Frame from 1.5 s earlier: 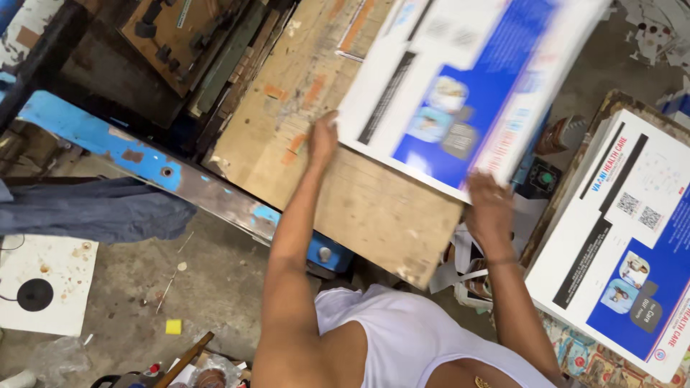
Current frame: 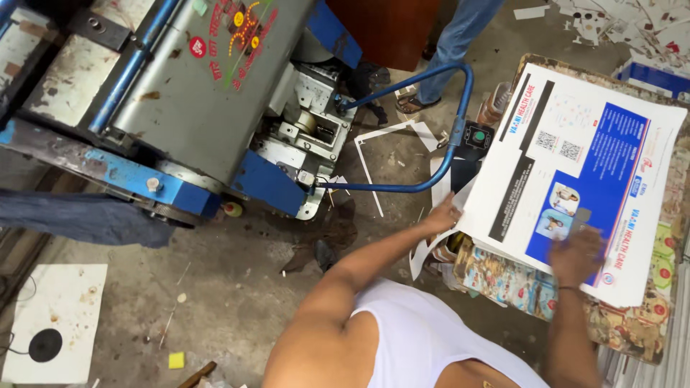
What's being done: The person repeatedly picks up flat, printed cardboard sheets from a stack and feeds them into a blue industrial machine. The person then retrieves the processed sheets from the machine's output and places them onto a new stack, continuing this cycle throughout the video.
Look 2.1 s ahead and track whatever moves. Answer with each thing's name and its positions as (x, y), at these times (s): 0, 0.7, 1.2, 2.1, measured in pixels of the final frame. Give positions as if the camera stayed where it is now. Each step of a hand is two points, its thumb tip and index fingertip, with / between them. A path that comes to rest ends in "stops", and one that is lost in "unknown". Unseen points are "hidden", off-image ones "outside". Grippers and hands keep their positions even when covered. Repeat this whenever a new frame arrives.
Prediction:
printed blue and white cardboard sheet: (574, 181) (467, 82) (249, 22) hidden
left hand: (461, 213)/(453, 190) (350, 130)/(360, 114) (195, 100)/(194, 93) (260, 158)/(264, 149)
right hand: (553, 229)/(588, 219) (464, 214)/(483, 193) (307, 117)/(298, 99) (519, 203)/(518, 187)

